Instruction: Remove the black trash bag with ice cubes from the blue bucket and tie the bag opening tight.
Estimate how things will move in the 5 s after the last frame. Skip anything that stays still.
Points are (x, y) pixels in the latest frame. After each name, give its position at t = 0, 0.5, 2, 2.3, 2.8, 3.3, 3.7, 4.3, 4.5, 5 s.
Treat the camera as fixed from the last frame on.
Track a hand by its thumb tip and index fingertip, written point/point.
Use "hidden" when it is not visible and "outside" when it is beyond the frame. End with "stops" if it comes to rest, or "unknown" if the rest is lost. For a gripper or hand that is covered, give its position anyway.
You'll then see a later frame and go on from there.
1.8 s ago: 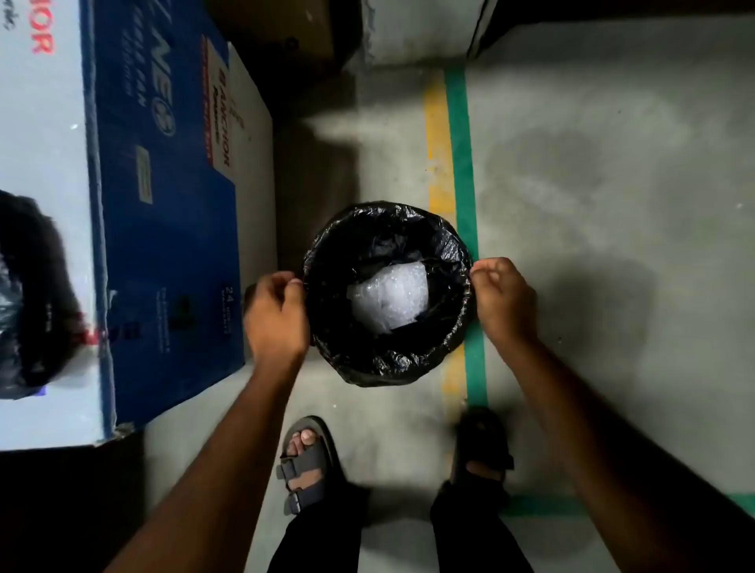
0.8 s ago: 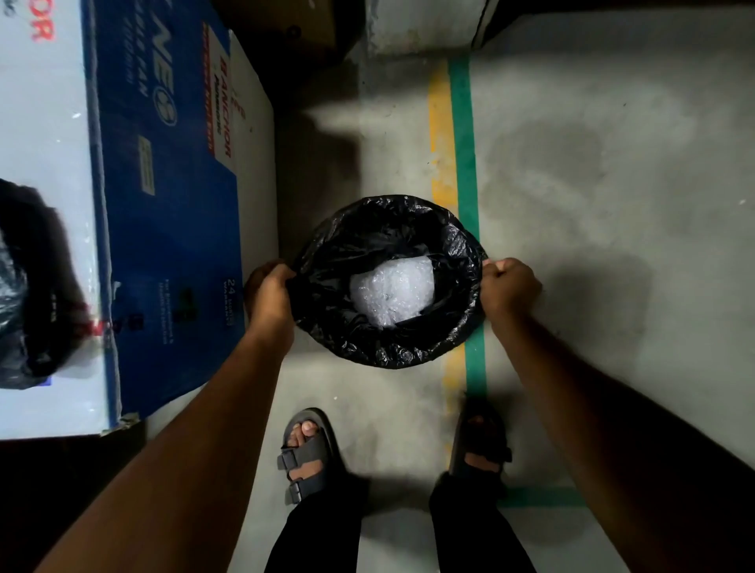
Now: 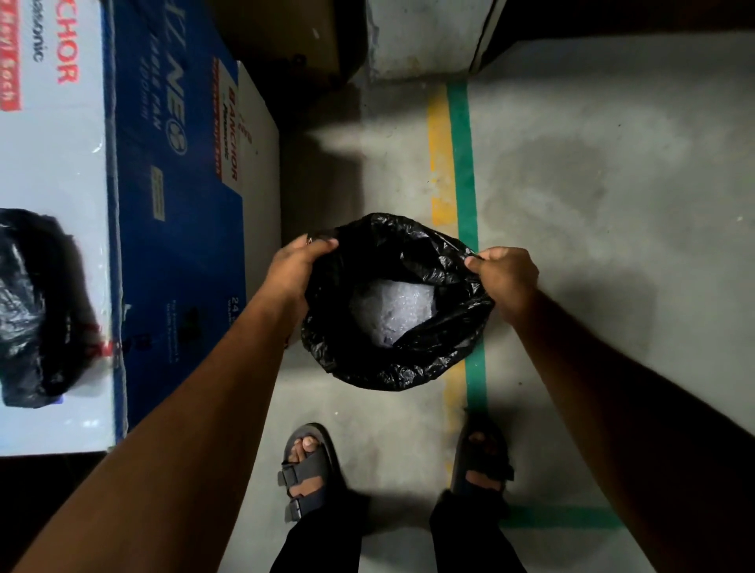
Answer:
black trash bag with ice cubes: (395, 301) (398, 310) (401, 339) (404, 330) (400, 323) (401, 317) (411, 322) (420, 320) (433, 319) (428, 332)
left hand: (337, 248)/(340, 243) (327, 301)/(331, 298) (377, 349)/(387, 333) (406, 343)/(415, 326) (329, 310)/(326, 280) (307, 279)/(315, 296) (341, 339)/(305, 342) (357, 245)/(347, 287) (414, 259)/(434, 276) (408, 268)/(446, 280)
right hand: (463, 255)/(473, 255) (460, 285)/(450, 267) (434, 330)/(413, 326) (396, 313)/(399, 320) (471, 305)/(441, 292) (460, 305)/(483, 295) (512, 313)/(469, 293) (483, 381)/(462, 362) (452, 415)/(433, 414) (451, 334)/(430, 318)

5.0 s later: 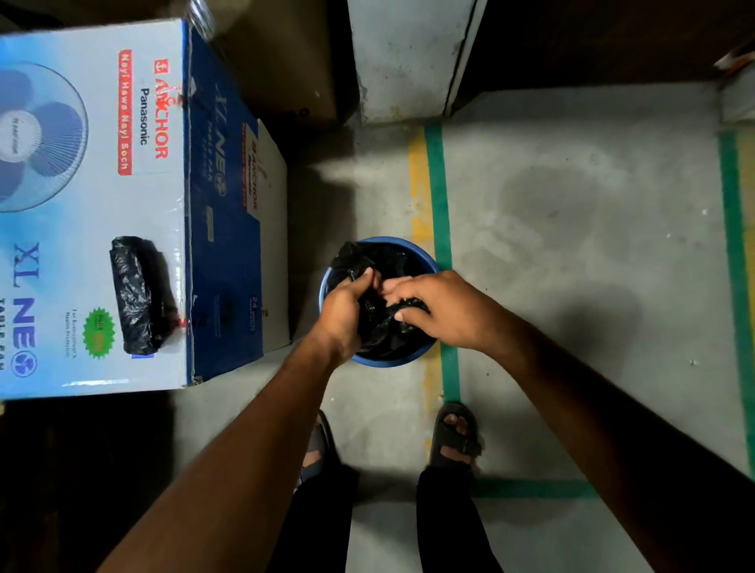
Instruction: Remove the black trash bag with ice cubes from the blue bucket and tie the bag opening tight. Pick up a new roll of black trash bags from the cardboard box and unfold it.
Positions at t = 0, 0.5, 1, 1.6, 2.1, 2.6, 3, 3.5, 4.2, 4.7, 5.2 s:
black trash bag with ice cubes: (385, 313) (409, 343) (387, 314) (391, 333) (375, 296) (377, 278) (381, 289) (560, 333) (558, 352) (564, 352) (538, 347)
left hand: (373, 273)/(397, 280) (393, 249)/(394, 286) (384, 283)/(381, 281) (382, 272)/(393, 263) (368, 240)/(377, 279) (311, 250)/(314, 281) (361, 274)/(369, 284) (459, 326)/(469, 330) (571, 372)/(568, 363) (533, 375)/(534, 362) (315, 346)/(307, 324)
right hand: (397, 313)/(386, 304) (395, 234)/(391, 251) (382, 256)/(379, 254) (389, 260)/(387, 252) (399, 271)/(395, 269) (465, 257)/(458, 262) (382, 313)/(410, 257) (587, 354)/(601, 358) (568, 369)/(568, 362) (571, 381)/(589, 366) (394, 329)/(405, 305)

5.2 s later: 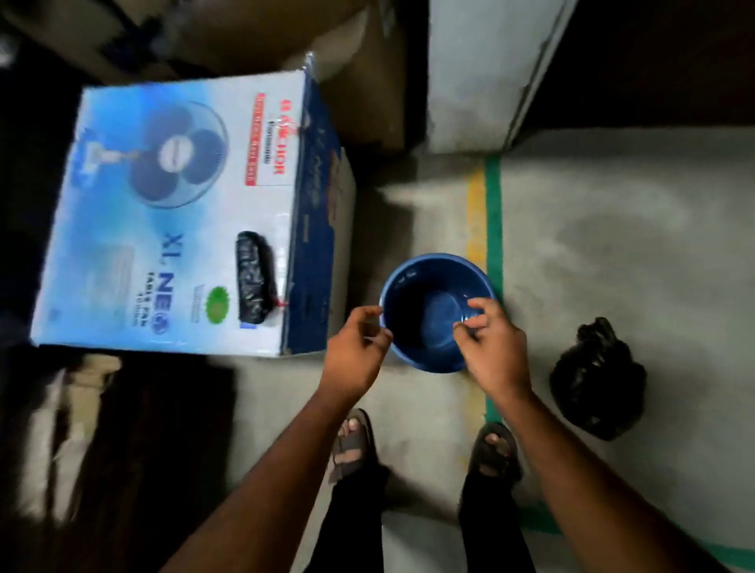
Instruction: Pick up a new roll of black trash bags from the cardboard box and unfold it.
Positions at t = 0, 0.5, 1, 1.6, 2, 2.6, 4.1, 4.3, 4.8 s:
roll of black trash bags: (252, 278) (252, 278) (238, 279) (241, 267) (231, 281) (262, 269) (491, 290) (494, 291) (475, 295)
empty black trash bag: hidden hidden hidden hidden hidden hidden (365, 281) (354, 283) (390, 289)
left hand: (389, 332)/(382, 315) (234, 284)/(218, 279) (243, 277)/(247, 276) (192, 277)/(206, 261) (233, 277)/(239, 274) (206, 277)/(223, 273) (274, 260)/(282, 259) (261, 262)/(271, 262) (393, 284)/(373, 252)
right hand: (456, 328)/(467, 308) (289, 293)/(299, 269) (262, 273)/(263, 263) (213, 260)/(224, 259) (240, 259)/(214, 268) (226, 270)/(246, 259) (472, 277)/(465, 262) (445, 289)/(466, 267) (437, 283)/(449, 268)

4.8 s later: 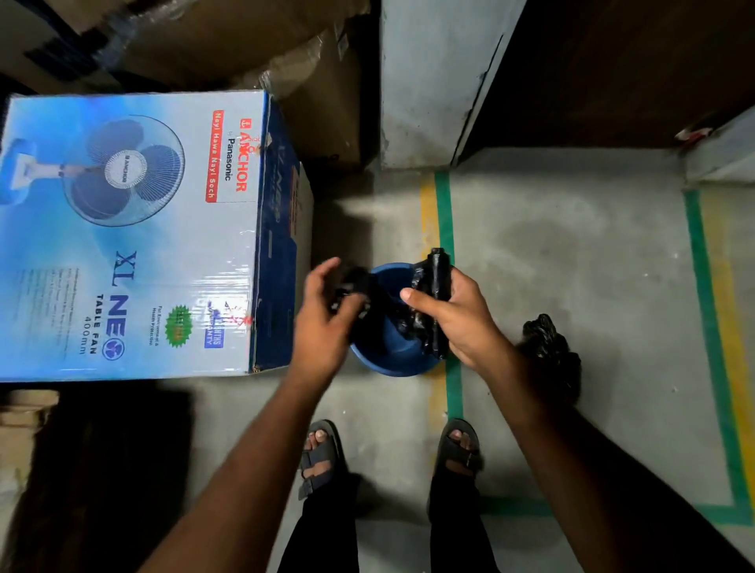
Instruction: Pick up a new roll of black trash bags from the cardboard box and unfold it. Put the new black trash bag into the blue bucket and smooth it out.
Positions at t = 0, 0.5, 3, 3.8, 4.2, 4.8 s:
roll of black trash bags: (436, 302) (451, 314) (211, 313) stops
empty black trash bag: (360, 301) (399, 317) (303, 366) (394, 310) (399, 326) (391, 314)
left hand: (363, 297)/(341, 267) (380, 326)/(387, 321) (307, 380)/(312, 365) (362, 304)/(350, 293) (392, 326)/(378, 298) (336, 305)/(336, 304)
right hand: (403, 294)/(412, 279) (437, 304)/(428, 290) (272, 258)/(297, 263) (450, 307)/(447, 307) (414, 328)/(407, 318) (451, 315)/(454, 317)

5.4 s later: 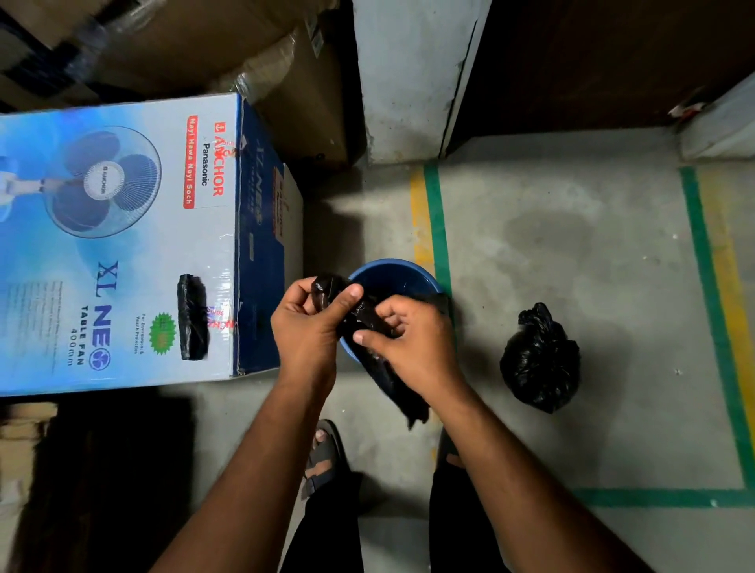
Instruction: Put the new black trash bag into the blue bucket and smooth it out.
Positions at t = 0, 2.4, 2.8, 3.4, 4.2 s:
empty black trash bag: (375, 343) (354, 309) (365, 322) (387, 297) (389, 299)
left hand: (360, 293)/(338, 285) (335, 269)/(342, 274) (330, 275)/(339, 284) (346, 266)/(350, 266) (341, 267)/(342, 277)

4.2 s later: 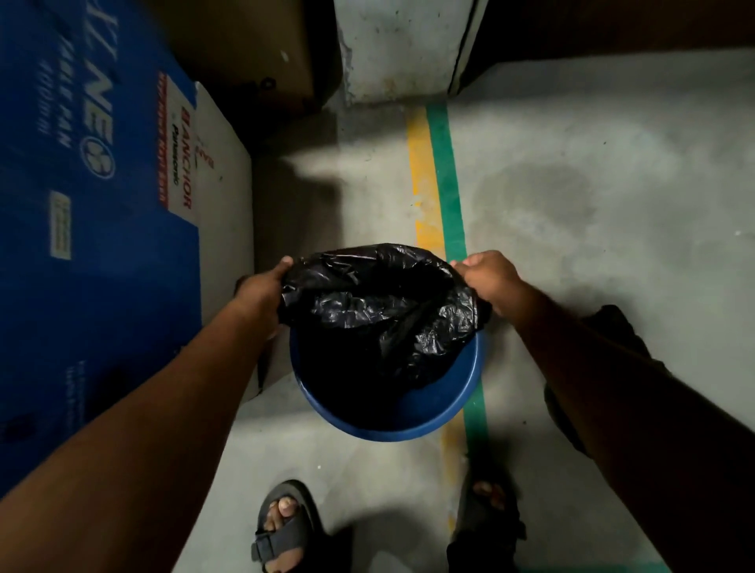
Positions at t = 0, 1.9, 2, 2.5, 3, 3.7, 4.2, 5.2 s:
empty black trash bag: (383, 310) (382, 338) (380, 338) (380, 345) (375, 346) (373, 349) (392, 364) (373, 376)
left hand: (300, 259)/(303, 276) (277, 421)/(274, 402) (271, 397)/(265, 376) (306, 356)/(328, 356) (274, 311)/(294, 329) (300, 270)/(303, 315) (292, 296)/(301, 338) (380, 507)/(366, 454)
right hand: (449, 264)/(456, 280) (503, 360)/(502, 348) (502, 336)/(507, 322) (482, 302)/(469, 313) (456, 270)/(452, 290) (443, 250)/(444, 278) (356, 376)/(355, 358) (404, 422)/(403, 396)

